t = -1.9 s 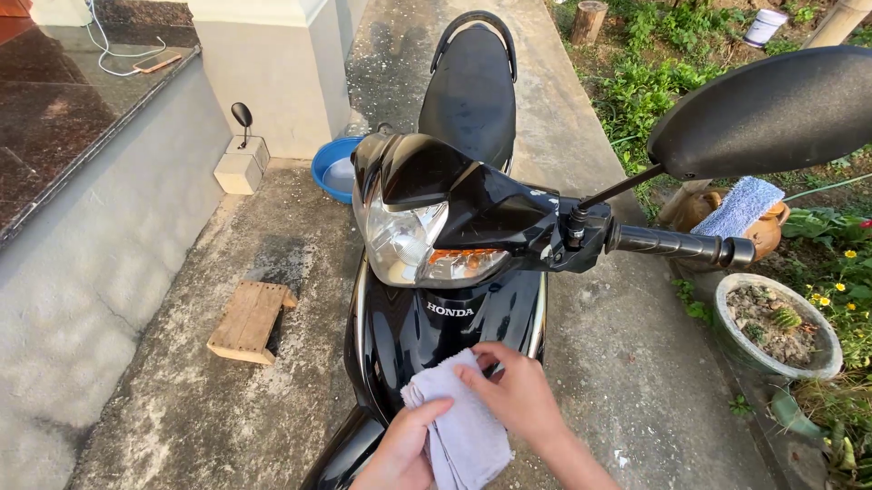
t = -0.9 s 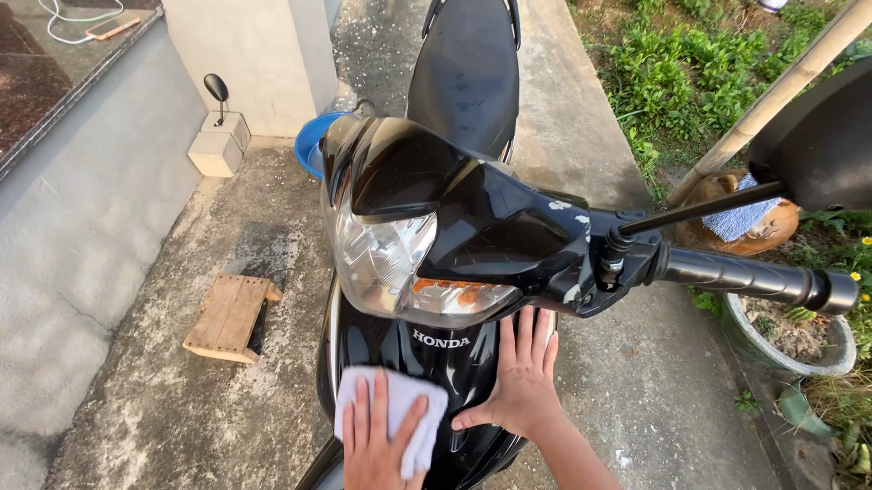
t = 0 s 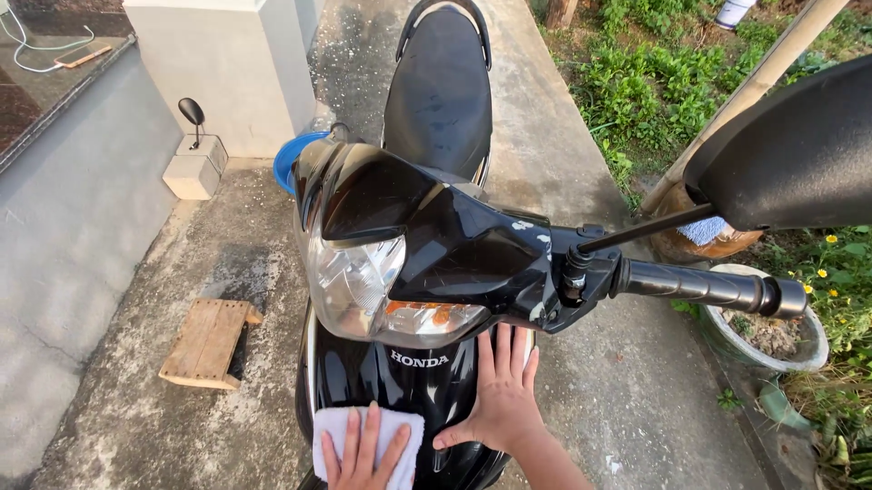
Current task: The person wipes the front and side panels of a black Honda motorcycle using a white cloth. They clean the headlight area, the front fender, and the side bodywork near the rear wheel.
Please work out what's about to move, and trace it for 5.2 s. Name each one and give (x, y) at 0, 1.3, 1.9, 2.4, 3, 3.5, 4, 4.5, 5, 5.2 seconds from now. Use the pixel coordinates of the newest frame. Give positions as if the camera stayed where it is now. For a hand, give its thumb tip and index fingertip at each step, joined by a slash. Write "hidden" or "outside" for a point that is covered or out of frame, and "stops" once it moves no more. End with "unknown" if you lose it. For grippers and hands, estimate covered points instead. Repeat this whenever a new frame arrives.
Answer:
white folded cloth: (368, 446) (353, 481) (343, 466) (318, 439) (322, 367) (319, 359) (348, 387) (339, 446) (256, 415) (330, 380)
left hand: (403, 451)/(405, 423) (399, 489)/(373, 448) (380, 463)/(341, 426) (346, 425)/(312, 392) (358, 345)/(335, 306) (373, 348)/(330, 305) (398, 394)/(380, 345) (265, 430)/(323, 396) (245, 404)/(269, 388) (378, 397)/(349, 343)

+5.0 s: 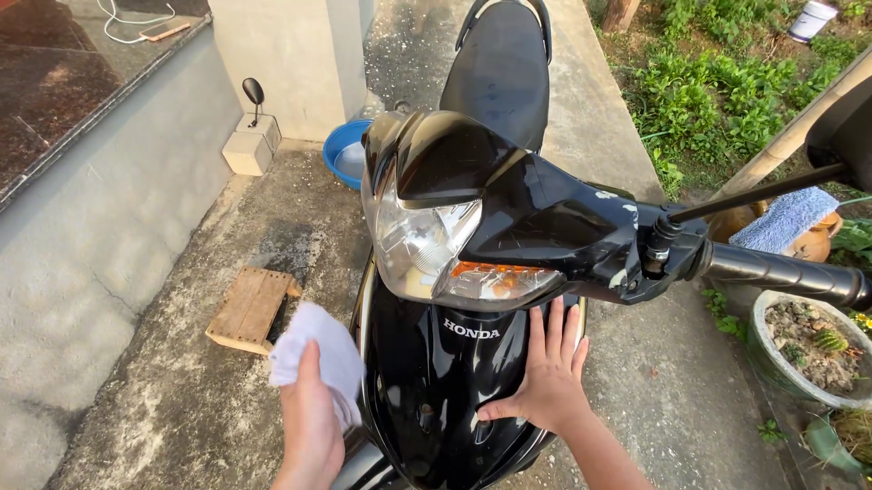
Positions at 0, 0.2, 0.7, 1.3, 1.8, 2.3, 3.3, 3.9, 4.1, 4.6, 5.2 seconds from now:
white folded cloth: (319, 361) (385, 340) (402, 352) (429, 387) (431, 421) (408, 379) (411, 431) (610, 371) (565, 334) (542, 336) (510, 403)
left hand: (312, 347)/(330, 339) (427, 363)/(407, 307) (448, 363)/(423, 318) (459, 425)/(473, 383) (460, 475)/(473, 421) (430, 417)/(450, 382) (418, 435)/(410, 403) (396, 320)/(376, 291) (410, 313)/(379, 283) stops
right hand: (473, 417)/(540, 307) (473, 418)/(539, 309) (474, 419)/(542, 312) (475, 416)/(541, 312) (477, 415)/(543, 309) (532, 330)/(553, 299) (566, 370)/(569, 333) (661, 363)/(641, 349) (522, 329)/(544, 302) (500, 338)/(511, 318) (486, 437)/(479, 392)

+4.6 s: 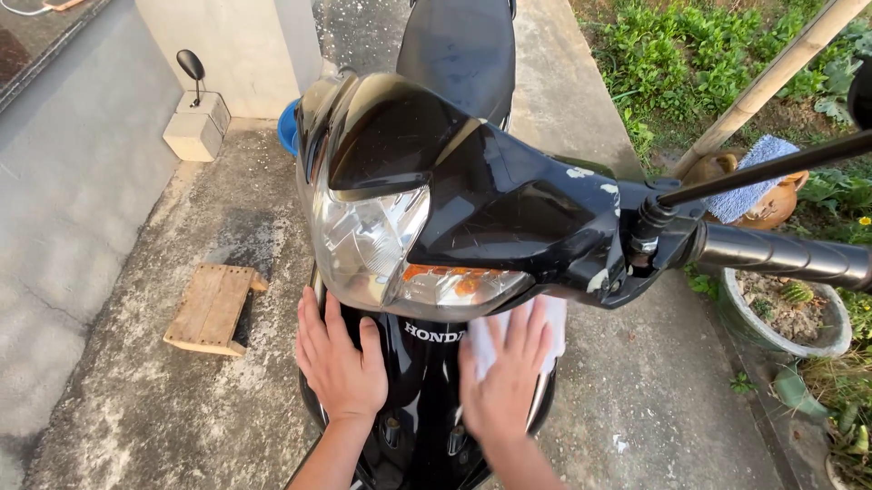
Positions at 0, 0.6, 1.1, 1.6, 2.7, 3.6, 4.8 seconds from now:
white folded cloth: (515, 335) (484, 412) (532, 403) (526, 368) (536, 314) (547, 314) (497, 456)
left hand: (366, 323)/(331, 292) (367, 324)/(333, 294) (368, 324)/(335, 291) (365, 326)/(337, 296) (365, 328)/(337, 296) (367, 335)/(361, 300) (370, 336)/(363, 305)
right hand: (469, 341)/(480, 317) (459, 453)/(448, 404) (498, 419)/(524, 376) (495, 386)/(512, 343) (507, 323)/(518, 327) (526, 313)/(526, 319) (467, 470)/(487, 426)

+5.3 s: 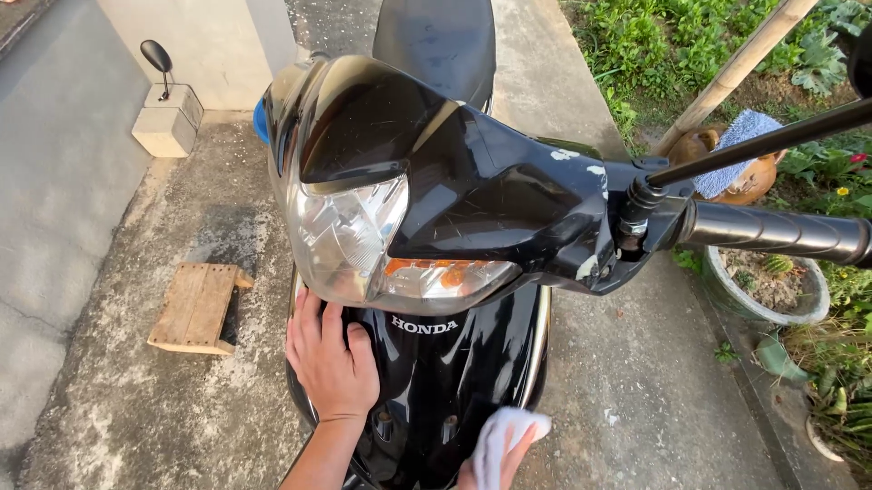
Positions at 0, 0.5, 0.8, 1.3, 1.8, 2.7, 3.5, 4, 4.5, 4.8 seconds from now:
white folded cloth: (507, 444) (470, 471) (535, 374) (479, 344) (525, 317) (520, 317) (478, 413) (464, 426) (477, 426) (518, 322)
right hand: (481, 449)/(485, 415) (473, 477)/(477, 454) (497, 396)/(517, 360) (446, 399)/(443, 345) (505, 336)/(512, 318) (479, 344)/(493, 299) (448, 433)/(466, 384) (440, 472)/(443, 410) (451, 455)/(456, 404) (489, 343)/(501, 298)

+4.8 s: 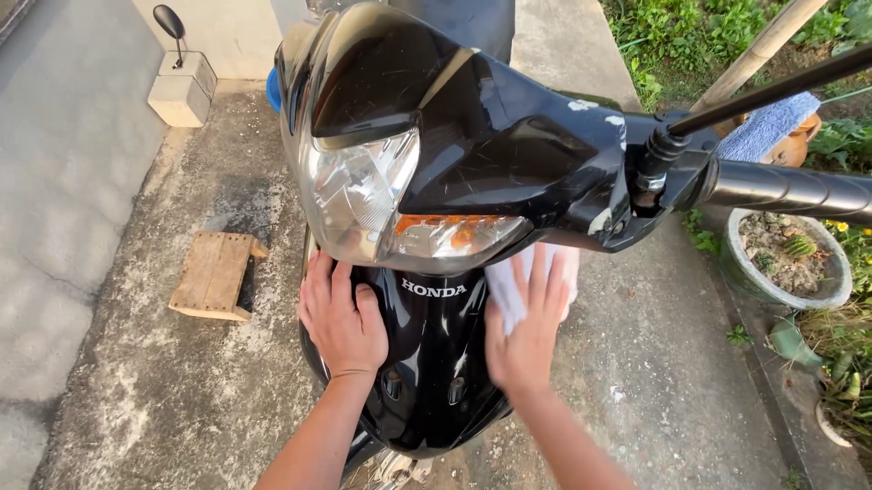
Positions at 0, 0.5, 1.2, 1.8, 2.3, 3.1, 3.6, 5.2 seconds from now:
white folded cloth: (530, 282) (539, 291) (516, 348) (550, 271) (550, 266) (516, 377) (483, 344) (519, 380)
right hand: (500, 302)/(513, 258) (505, 322)/(541, 276) (488, 376)/(504, 323) (527, 287)/(537, 261) (531, 269)/(529, 279) (493, 384)/(506, 355) (467, 386)/(456, 331) (527, 389)/(539, 394)

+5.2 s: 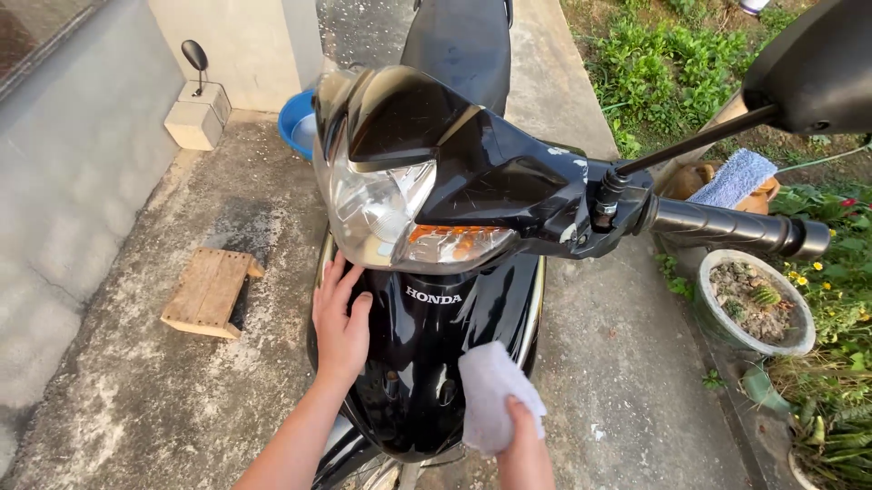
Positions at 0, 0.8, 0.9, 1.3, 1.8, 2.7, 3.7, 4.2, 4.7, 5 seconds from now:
white folded cloth: (499, 396) (384, 335) (404, 350) (389, 364) (352, 368) (329, 402) (341, 359) (302, 422) (294, 465) (302, 457)
left hand: (366, 300)/(366, 266) (427, 357)/(420, 305) (436, 373)/(445, 327) (423, 377)/(416, 330) (390, 374)/(364, 328) (353, 412)/(364, 365) (365, 377)/(358, 333) (326, 436)/(326, 403) (320, 486)/(321, 443) (320, 481)/(318, 443)
right hand: (506, 403)/(517, 412) (439, 391)/(494, 278) (441, 386)/(493, 279) (437, 394)/(496, 284) (437, 396)/(496, 282) (432, 333)/(466, 294) (445, 346)/(468, 301) (442, 340)/(460, 298) (440, 339)/(459, 301) (358, 393)/(369, 345)

